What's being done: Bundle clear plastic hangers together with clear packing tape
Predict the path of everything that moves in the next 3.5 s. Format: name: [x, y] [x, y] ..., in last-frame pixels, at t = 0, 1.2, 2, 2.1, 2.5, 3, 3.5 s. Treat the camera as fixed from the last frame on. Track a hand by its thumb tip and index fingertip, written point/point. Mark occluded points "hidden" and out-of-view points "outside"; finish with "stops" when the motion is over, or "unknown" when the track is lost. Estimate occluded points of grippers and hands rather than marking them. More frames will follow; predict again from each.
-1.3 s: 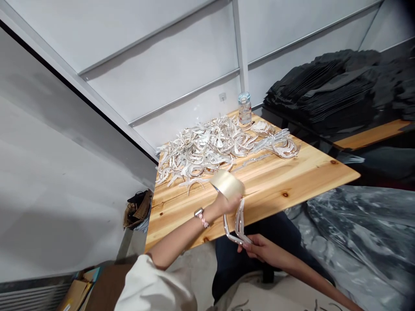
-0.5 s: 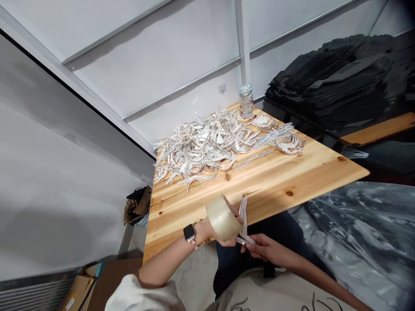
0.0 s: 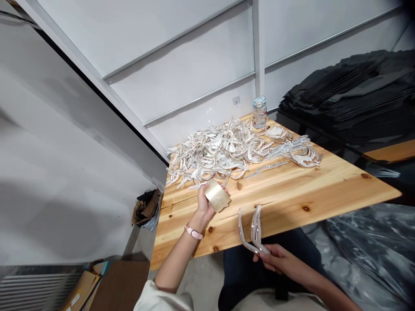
roll of clear packing tape: [217, 196] [205, 187] [210, 190] stops
bunch of curved white-silver plastic strips: [254, 238] [252, 232] [252, 233] [250, 233] [283, 279] [261, 251] [257, 235]
left hand: [208, 181]/[218, 182] [189, 188]/[196, 189] [194, 190]/[198, 200] [193, 193]/[199, 204] [285, 296]/[274, 279] [268, 258]/[264, 267] [258, 239]/[266, 248]
right hand: [259, 252]/[254, 263] [257, 246]/[251, 256] [257, 247]/[253, 259] [257, 248]/[254, 261] [297, 277]/[305, 290] [261, 235]/[251, 233] [267, 250]/[260, 258]

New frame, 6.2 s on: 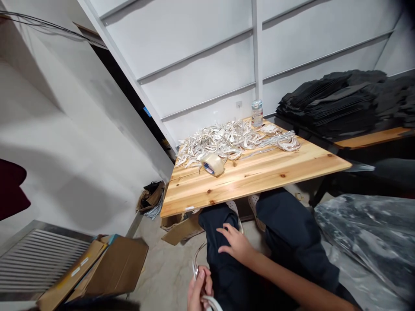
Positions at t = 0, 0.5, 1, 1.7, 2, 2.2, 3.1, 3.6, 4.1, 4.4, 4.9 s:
bunch of curved white-silver plastic strips: [204, 292] [210, 276] [239, 262] [250, 221] [245, 206] [245, 198] stops
left hand: [204, 267]/[209, 274] [196, 263]/[206, 265] [256, 268]/[263, 261] [265, 235]/[270, 249] [258, 219]/[261, 230] [256, 207]/[258, 217] [251, 201]/[249, 213] [240, 198]/[245, 200] [249, 201]/[253, 206] stops
right hand: [221, 241]/[218, 232] outside/[236, 289] [253, 250]/[236, 244] [256, 226]/[246, 233] [250, 207]/[240, 213] [249, 194]/[240, 200] [246, 194]/[239, 200] [250, 191]/[243, 194] [248, 194]/[241, 197] [250, 197]/[242, 199] [251, 197]/[246, 200]

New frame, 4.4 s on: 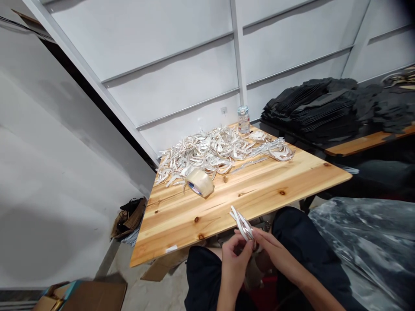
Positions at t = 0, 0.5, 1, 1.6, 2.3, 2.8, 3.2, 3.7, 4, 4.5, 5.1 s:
roll of clear packing tape: [200, 182] [200, 182] [200, 182] [200, 182] [200, 182] [200, 181] [227, 199] [218, 188] [209, 182] [230, 198] [222, 191]
bunch of curved white-silver plastic strips: [244, 227] [243, 226] [241, 223] [241, 220] [243, 224] [243, 224] [242, 230] [242, 225] [241, 224] [244, 236] [239, 229]
left hand: [255, 240]/[257, 243] [253, 238]/[254, 238] [249, 233]/[251, 233] [248, 230]/[250, 230] [195, 201]/[199, 197] [188, 169]/[201, 168] [240, 206]/[242, 208] [215, 177]/[224, 182] [226, 192]/[225, 185] [232, 198]/[233, 195] [223, 186]/[226, 186]
right hand: [252, 232]/[240, 231] [252, 229]/[245, 229] [250, 236]/[240, 233] [249, 236]/[239, 239] [246, 233]/[239, 240] [245, 234]/[238, 240] [243, 233]/[235, 240] [243, 232]/[235, 238] [242, 233]/[235, 241] [241, 235]/[235, 243] [240, 236]/[232, 243]

